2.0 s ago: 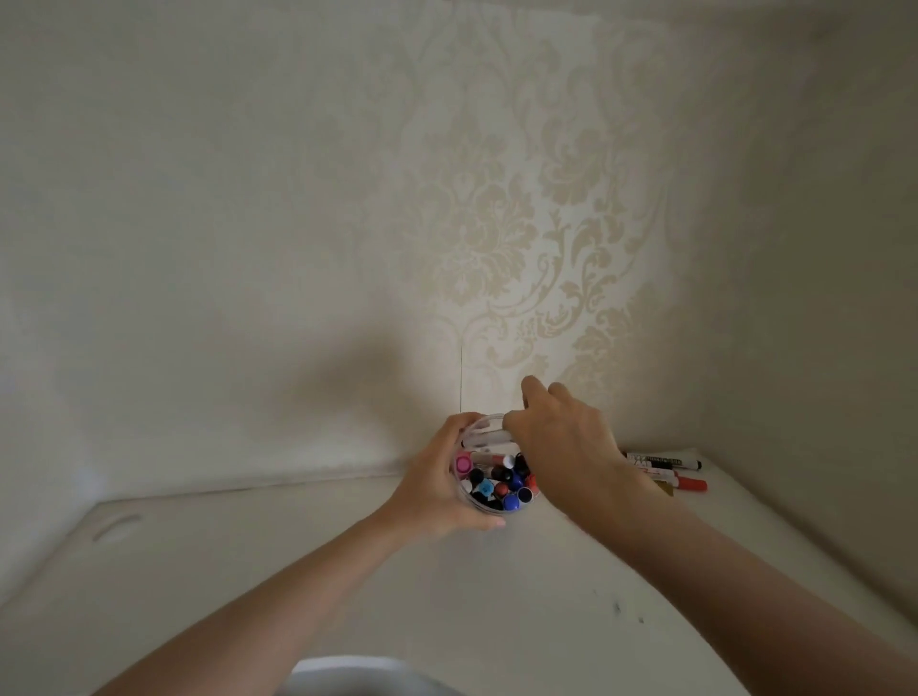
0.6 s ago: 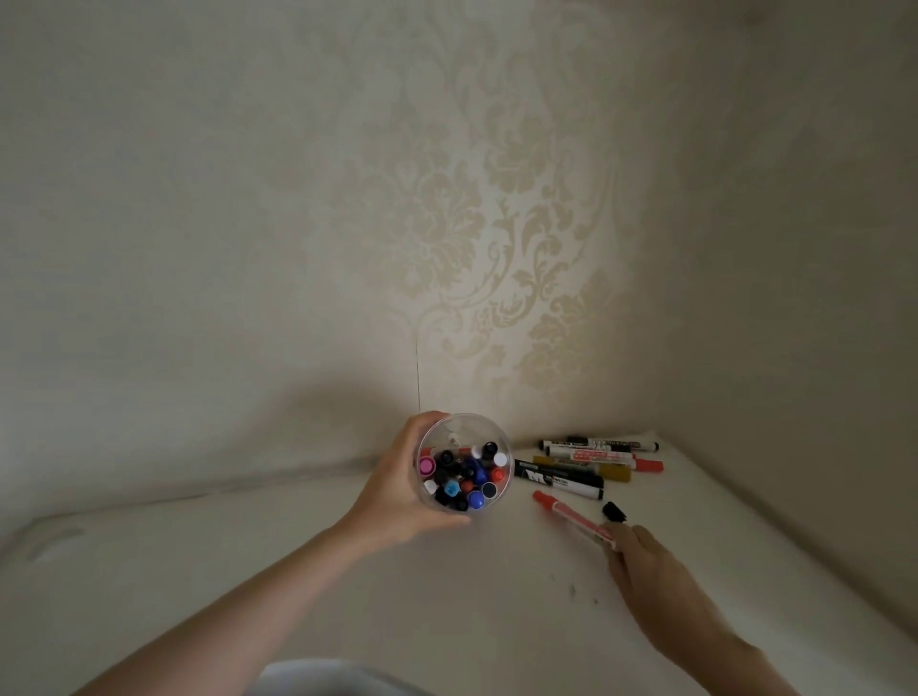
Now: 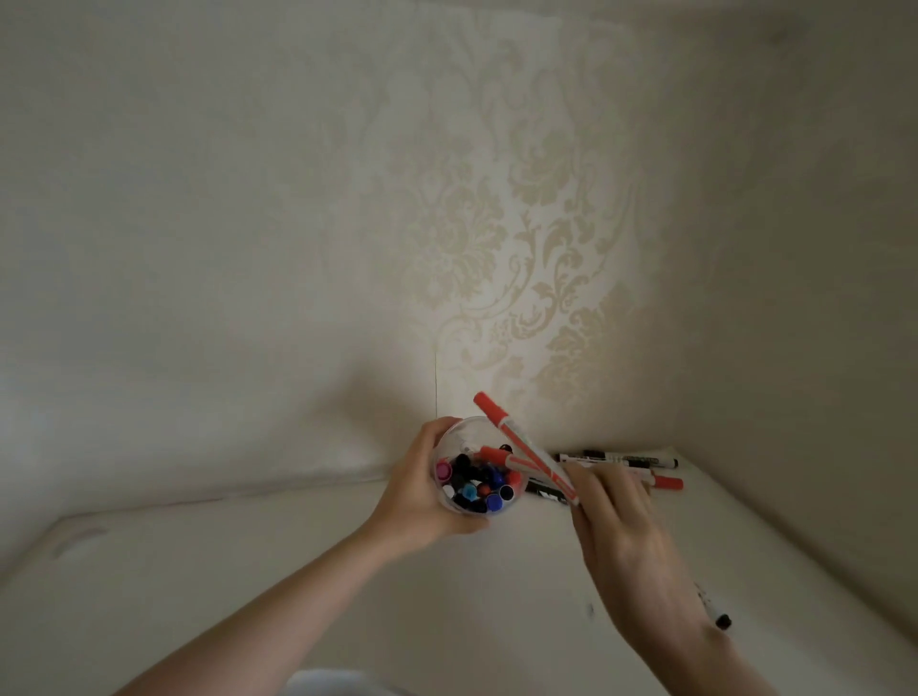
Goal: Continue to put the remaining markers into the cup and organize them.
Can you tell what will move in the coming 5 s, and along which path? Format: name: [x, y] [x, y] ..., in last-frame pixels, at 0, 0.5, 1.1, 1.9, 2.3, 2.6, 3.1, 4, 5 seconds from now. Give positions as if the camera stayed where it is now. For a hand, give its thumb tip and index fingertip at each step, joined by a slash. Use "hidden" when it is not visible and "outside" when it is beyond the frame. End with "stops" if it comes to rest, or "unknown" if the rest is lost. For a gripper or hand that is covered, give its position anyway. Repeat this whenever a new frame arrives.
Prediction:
slim red marker: [522, 468] [517, 464] [484, 429] hidden hidden hidden hidden hidden hidden
slim red marker: [524, 445] [510, 449] [477, 515] [554, 613] [598, 479] [523, 428] [473, 451] hidden hidden
slim white marker with black cap: [709, 604] [709, 604] [709, 604] [709, 604] [709, 604] [709, 604] [709, 604] [709, 604] [502, 467]
left hand: [485, 521]/[463, 428] [479, 517]/[456, 424] [496, 519]/[475, 424] [492, 514]/[468, 422] [498, 524]/[478, 428] [497, 519]/[478, 425] [493, 520]/[472, 428] [481, 521]/[460, 428] [506, 523]/[480, 430]
right hand: [576, 514]/[564, 477] [612, 523]/[566, 474] [489, 413]/[488, 409] [526, 644]/[541, 560] [615, 483]/[615, 468] [530, 431]/[532, 417] [500, 515]/[493, 477] [617, 486]/[627, 476] [506, 487]/[498, 440]

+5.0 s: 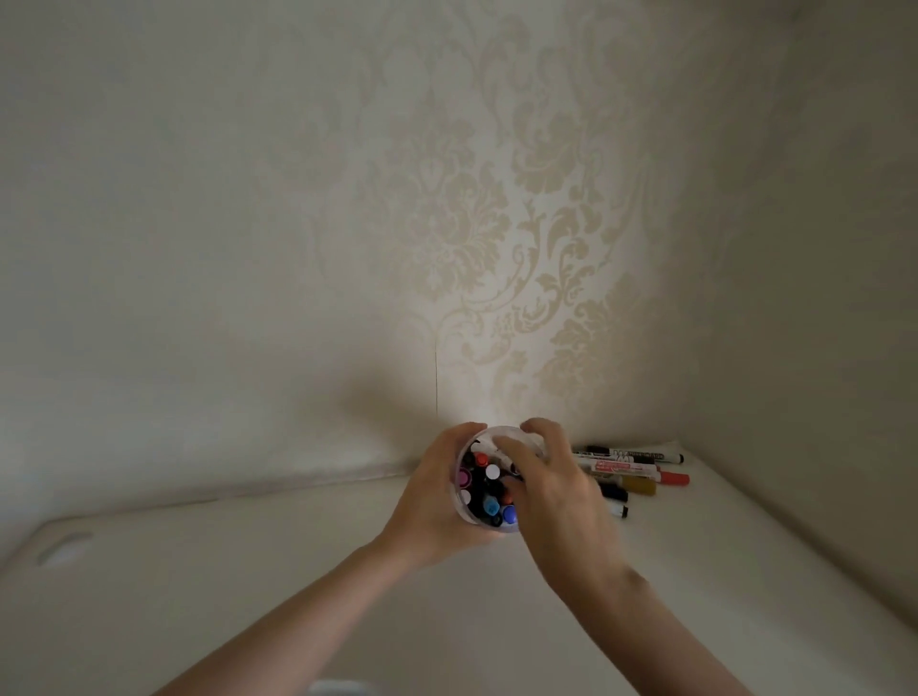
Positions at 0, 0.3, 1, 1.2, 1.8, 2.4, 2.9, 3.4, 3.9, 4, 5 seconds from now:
clear plastic cup of markers: [495, 479] [492, 469] [512, 467] [519, 477] [519, 467] [524, 471] [515, 457] [515, 458] [516, 464] [518, 463] [508, 467]
black and white marker: [614, 508] [614, 508] [598, 444] [540, 448] hidden hidden hidden hidden hidden hidden hidden
all-black marker: [611, 491] [611, 491] [611, 491] [611, 491] [611, 491] [595, 436] hidden hidden hidden hidden hidden
mustard-yellow marker: [620, 482] [620, 482] [620, 482] [620, 482] [620, 482] [620, 482] [620, 482] [634, 495] [733, 477] hidden [556, 440]
left hand: [512, 525]/[483, 428] [500, 521]/[474, 427] [524, 519]/[498, 423] [539, 524]/[507, 429] [537, 523]/[503, 426] [540, 520]/[508, 425] [526, 513]/[498, 419] [526, 516]/[499, 418] [523, 517]/[496, 425] [524, 517]/[496, 424] [534, 512]/[499, 422]
right hand: [512, 488]/[503, 439] [609, 488]/[611, 464] [613, 458]/[623, 438] [528, 450]/[530, 414] [598, 499]/[618, 478] [645, 450]/[648, 445] [631, 457]/[631, 435] [611, 504]/[640, 485] [662, 494]/[647, 476] [665, 489]/[651, 467] [532, 411]/[543, 419]

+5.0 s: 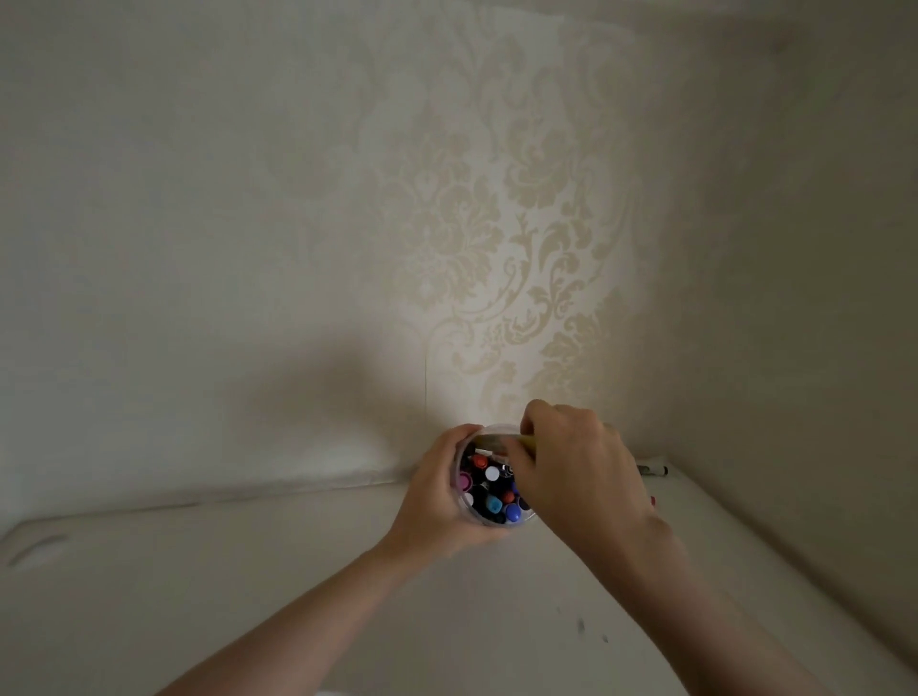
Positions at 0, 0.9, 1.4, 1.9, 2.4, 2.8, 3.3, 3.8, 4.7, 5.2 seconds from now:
clear plastic cup of markers: [493, 476] [489, 471] [492, 472] [493, 460] [504, 448] [501, 457] [496, 488] [491, 482] [502, 493] [507, 493]
mustard-yellow marker: [519, 442] [501, 443] [502, 443] [518, 429] [549, 408] [539, 424] [503, 489] [508, 489] stops
white marker with red cap: hidden [510, 459] [481, 458] hidden hidden hidden hidden hidden hidden hidden
white marker with red lettering: [630, 482] [630, 482] [630, 482] [630, 482] [658, 450] [647, 495] hidden hidden hidden [595, 557]
black-capped whiteboard marker: [611, 469] [611, 469] [611, 469] [611, 469] [619, 461] [617, 501] [614, 508] [555, 464] [594, 604] [594, 604]
black-capped whiteboard marker: [650, 469] [650, 469] [650, 469] [650, 469] [634, 455] [626, 500] [615, 527] [604, 485] [647, 587] [647, 587]
left hand: [517, 522]/[485, 432] [508, 521]/[478, 430] [508, 521]/[484, 430] [504, 519]/[473, 423] [504, 506]/[484, 415] [502, 516]/[482, 422] [504, 556]/[481, 439] [499, 537]/[472, 439] [510, 554]/[482, 444] [508, 546]/[485, 446]
right hand: [517, 421]/[529, 429] [509, 463]/[508, 457] [492, 482]/[469, 445] [615, 519]/[627, 486] [592, 506]/[615, 456] [612, 531]/[621, 500] [638, 518]/[647, 518] [599, 485]/[596, 479] [646, 563]/[648, 553] [562, 478]/[582, 494]

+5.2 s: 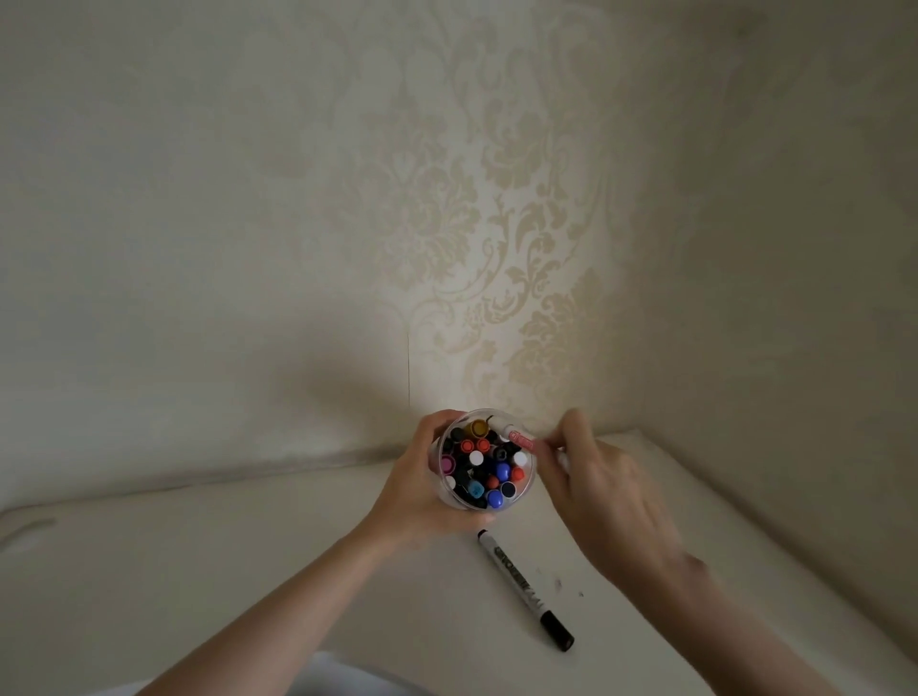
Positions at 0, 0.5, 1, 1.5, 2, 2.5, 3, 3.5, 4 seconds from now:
clear plastic cup of markers: [486, 461] [460, 444] [484, 461] [481, 453] [486, 470] [487, 517] [484, 511] [480, 505] [473, 493]
mustard-yellow marker: [479, 428] [446, 415] hidden hidden hidden hidden hidden hidden hidden
white marker with red lettering: [525, 442] [463, 416] hidden hidden hidden hidden hidden hidden hidden
black-capped whiteboard marker: [525, 590] [525, 590] [525, 590] [398, 593] [365, 407] [483, 400] [490, 397] [537, 388] [501, 375]
left hand: [489, 511]/[466, 419] [477, 499]/[447, 412] [462, 501]/[442, 443] [406, 574]/[407, 559] [387, 360]/[377, 386] [495, 367]/[492, 387] [517, 375]/[493, 394] [485, 455]/[499, 464] [485, 442]/[476, 471]
right hand: [536, 442]/[555, 456] [479, 436]/[475, 413] [484, 394]/[480, 385] [480, 400]/[500, 397] [472, 487]/[513, 391] [481, 538]/[496, 431] [499, 402]/[498, 359] [538, 390]/[547, 357] [510, 376]/[522, 338]

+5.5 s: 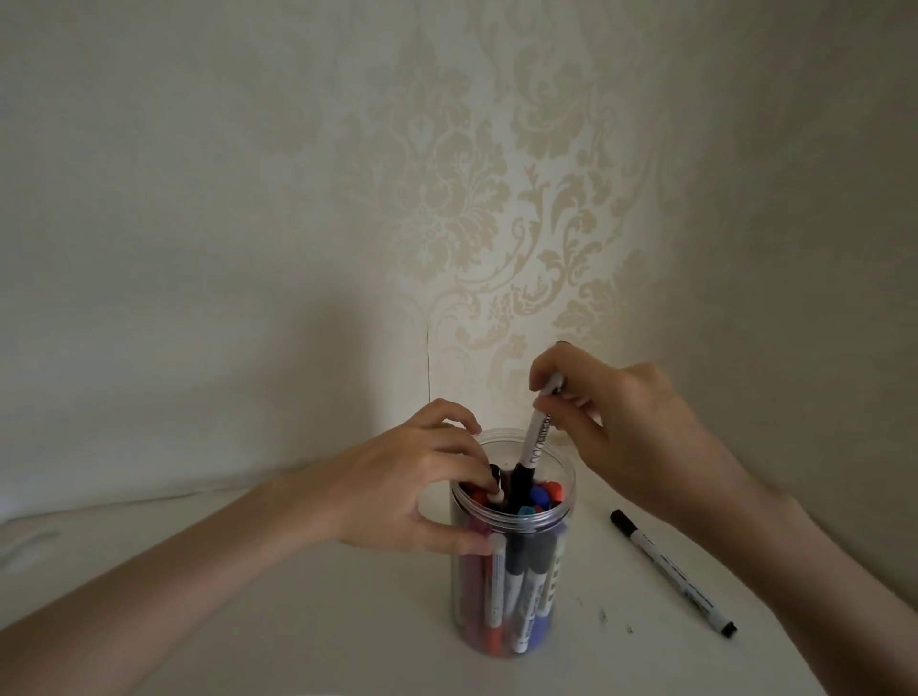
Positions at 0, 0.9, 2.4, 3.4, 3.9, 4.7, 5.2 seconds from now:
clear plastic cup of markers: [509, 548] [510, 546] [496, 545] [499, 556] [499, 555] [492, 554] [480, 550]
black-capped whiteboard marker: [535, 436] [523, 406] [554, 420] [559, 418] [558, 423] [506, 470] hidden
black-capped whiteboard marker: [673, 573] [673, 573] [673, 573] [673, 573] [673, 573] [673, 573] [649, 565]
left hand: [496, 538]/[498, 489] [504, 548]/[499, 481] [473, 541]/[514, 468] [481, 559]/[505, 484] [474, 561]/[497, 476] [467, 555]/[482, 473] [453, 539]/[476, 468]
right hand: [540, 397]/[533, 383] [507, 377]/[527, 333] [547, 397]/[546, 356] [563, 391]/[578, 372] [570, 406]/[569, 379] [485, 452]/[484, 446] [654, 582]/[656, 558]

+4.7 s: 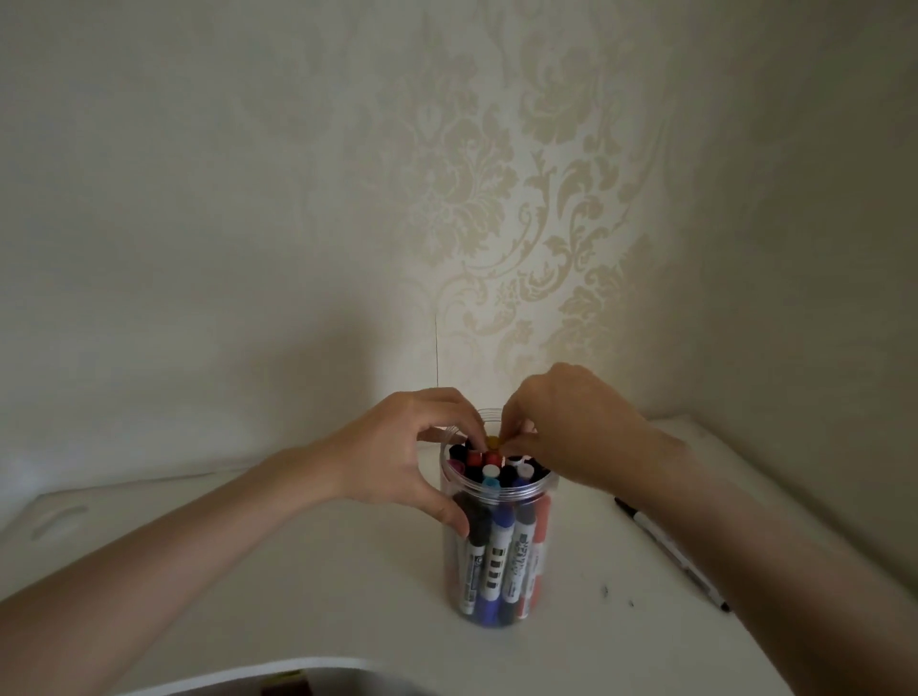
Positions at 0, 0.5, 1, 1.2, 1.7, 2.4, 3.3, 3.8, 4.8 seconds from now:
clear plastic cup of markers: [496, 524] [487, 516] [498, 516] [498, 517] [498, 500] [510, 502] [492, 527] [487, 531] [478, 520]
black-capped whiteboard marker: [671, 554] [651, 544] [652, 350] [564, 402] [585, 448] [626, 490] [552, 402] [536, 384] hidden
left hand: [473, 527]/[488, 450] [460, 510]/[482, 445] [478, 504]/[492, 476] [468, 491]/[477, 473] [503, 549]/[487, 421] [509, 566]/[499, 432] [496, 538]/[517, 441] [524, 530]/[535, 457] [489, 525]/[473, 393]
right hand: [491, 430]/[490, 425] [656, 559]/[658, 537] [619, 329]/[614, 314] [504, 431]/[517, 393] [512, 451]/[516, 442] [530, 449]/[540, 429] [534, 375]/[550, 392] [526, 363]/[546, 376] [520, 415]/[518, 412]

